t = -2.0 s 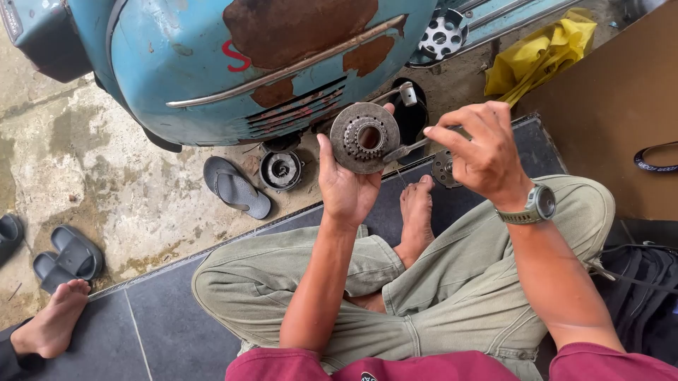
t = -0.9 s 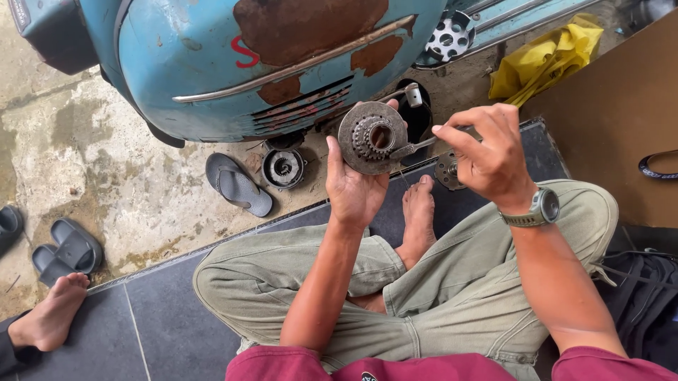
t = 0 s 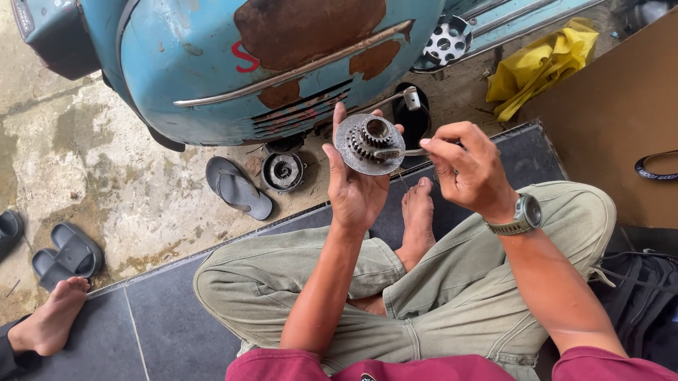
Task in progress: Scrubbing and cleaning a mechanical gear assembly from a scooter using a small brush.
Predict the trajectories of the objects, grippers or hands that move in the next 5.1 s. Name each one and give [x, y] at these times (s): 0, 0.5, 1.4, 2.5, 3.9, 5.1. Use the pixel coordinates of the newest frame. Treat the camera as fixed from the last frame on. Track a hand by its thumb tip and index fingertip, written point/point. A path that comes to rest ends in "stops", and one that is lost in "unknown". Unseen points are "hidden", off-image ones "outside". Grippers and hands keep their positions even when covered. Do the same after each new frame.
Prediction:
round metal clutch gear assembly: [370, 144] [371, 145] [366, 148] [399, 172] [385, 181] [377, 170]
blue-handled toothbrush: [422, 152] [426, 147] [419, 159] [430, 155] [484, 125] [415, 155]
left hand: [323, 149]/[336, 107] [329, 152]/[336, 109] [353, 168]/[334, 109] [373, 168]/[415, 139] [333, 160]/[394, 130] [337, 167]/[383, 162]
right hand: [431, 152]/[422, 143] [437, 148]/[426, 137] [431, 160]/[421, 149] [441, 149]/[426, 143] [482, 131]/[483, 115] [424, 161]/[414, 148]

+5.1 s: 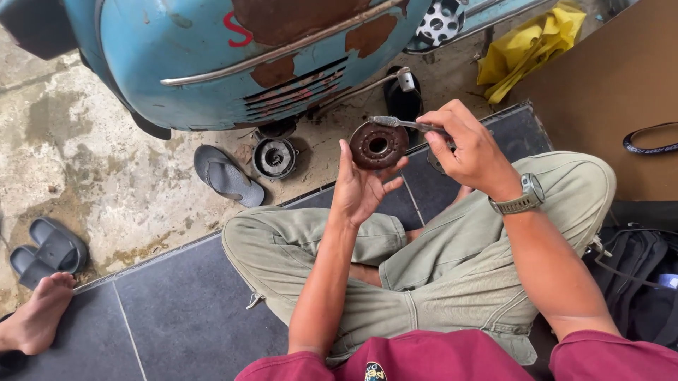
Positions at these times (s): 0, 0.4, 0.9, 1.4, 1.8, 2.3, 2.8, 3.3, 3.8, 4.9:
round metal clutch gear assembly: [378, 145] [378, 154] [377, 157] [384, 162] [384, 164] [377, 162] [371, 161] [371, 159] [371, 157] [371, 151]
blue-handled toothbrush: [420, 126] [411, 134] [405, 142] [409, 140] [414, 131] [411, 135] [412, 134] [426, 134] [424, 136] [428, 128]
left hand: [338, 141]/[384, 136] [341, 147]/[376, 141] [355, 158]/[377, 150] [363, 166]/[372, 153] [364, 169]/[372, 155] [355, 166]/[363, 155] [351, 167]/[360, 154] [349, 165]/[361, 152] stops
right hand: [429, 132]/[419, 118] [414, 140]/[405, 128] [412, 145]/[405, 135] [414, 140]/[411, 138] [427, 130]/[422, 129] [423, 134]/[418, 131] [425, 132]/[419, 130] [438, 133]/[428, 128] [433, 134]/[424, 127] [429, 130]/[430, 123]

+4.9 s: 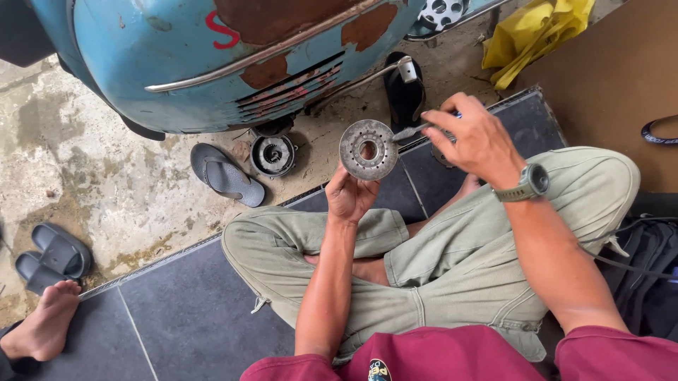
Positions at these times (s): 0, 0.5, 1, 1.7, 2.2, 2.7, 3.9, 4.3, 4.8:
round metal clutch gear assembly: [369, 150] [364, 149] [359, 148] [358, 149] [357, 148] [360, 150] [376, 161] [369, 163] [377, 166]
blue-handled toothbrush: [427, 126] [413, 141] [425, 124] [418, 132] [410, 146] [415, 135] [417, 123] [407, 130] [396, 144]
left hand: [346, 166]/[354, 147] [345, 163]/[347, 144] [343, 163]/[347, 145] [343, 165]/[345, 146] [344, 164]/[344, 146] [347, 166]/[349, 147] [351, 162]/[368, 150] [337, 152]/[364, 161] [356, 161]/[378, 153]
right hand: [429, 129]/[429, 120] [413, 146]/[405, 132] [425, 129]/[419, 116] [418, 136]/[413, 123] [411, 149]/[404, 140] [419, 138]/[413, 130] [420, 130]/[413, 112] [419, 135]/[407, 121] [397, 145]/[392, 138]

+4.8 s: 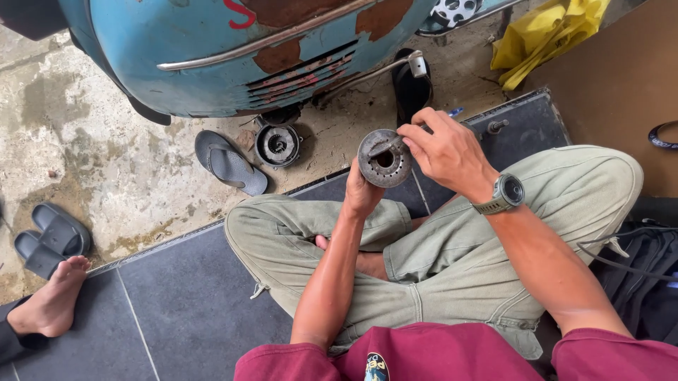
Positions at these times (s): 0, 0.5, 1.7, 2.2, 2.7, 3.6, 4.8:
round metal clutch gear assembly: [385, 159] [387, 165] [394, 162] [395, 167] [392, 172] [393, 171] [389, 174]
blue-handled toothbrush: [405, 137] [404, 131] [415, 123] [419, 129] [411, 137] [422, 126] [422, 127]
left hand: [363, 153]/[386, 146] [389, 164]/[391, 158] [366, 149]/[393, 158] [367, 151]/[400, 160] [369, 152]/[401, 164] [369, 148]/[401, 163] [367, 150]/[390, 167]
right hand: [406, 137]/[401, 130] [404, 130]/[405, 127] [407, 139]/[396, 132] [410, 137]/[404, 130] [396, 150]/[399, 151] [409, 134]/[411, 136] [412, 132]/[401, 129]

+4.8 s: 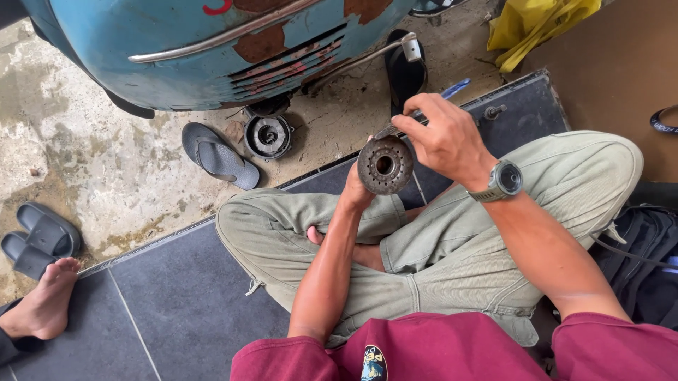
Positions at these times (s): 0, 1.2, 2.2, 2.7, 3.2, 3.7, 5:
round metal clutch gear assembly: [385, 165] [383, 156] [383, 165] [386, 160] [385, 159] [383, 162] [374, 154]
blue-handled toothbrush: [416, 115] [393, 128] [378, 143] [411, 126] [419, 118] [406, 131] [422, 104]
left hand: [361, 140]/[385, 158] [358, 133]/[385, 159] [366, 145]/[390, 145] [363, 144]/[386, 145] [362, 142]/[389, 146] [359, 139]/[385, 147] [347, 135]/[373, 157]
right hand: [407, 121]/[396, 118] [399, 130]/[393, 120] [385, 149]/[379, 136] [403, 127]/[391, 126] [402, 126]/[398, 117] [390, 139]/[383, 131] [420, 105]/[414, 95]

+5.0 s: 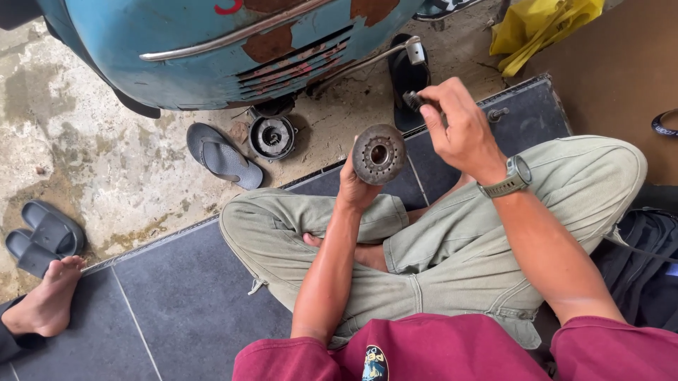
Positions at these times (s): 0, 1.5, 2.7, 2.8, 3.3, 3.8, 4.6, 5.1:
round metal clutch gear assembly: [378, 155] [380, 137] [373, 146] [375, 146] [356, 142] [354, 142] [366, 148] [372, 151]
blue-handled toothbrush: [426, 105] [398, 137] [393, 145] [393, 144] [413, 112] [416, 112] [401, 130] [409, 122]
left hand: [351, 135]/[377, 157] [338, 136]/[372, 106] [343, 140]/[371, 109] [345, 139]/[371, 109] [388, 153]/[368, 112] [372, 150]/[356, 108] [331, 136]/[365, 108] [336, 138]/[378, 114]
right hand: [424, 106]/[418, 96] [385, 155]/[385, 121] [381, 159]/[381, 132] [382, 159]/[380, 133] [425, 124]/[404, 92] [420, 119]/[405, 85] [407, 131]/[391, 122] [419, 115]/[406, 115]

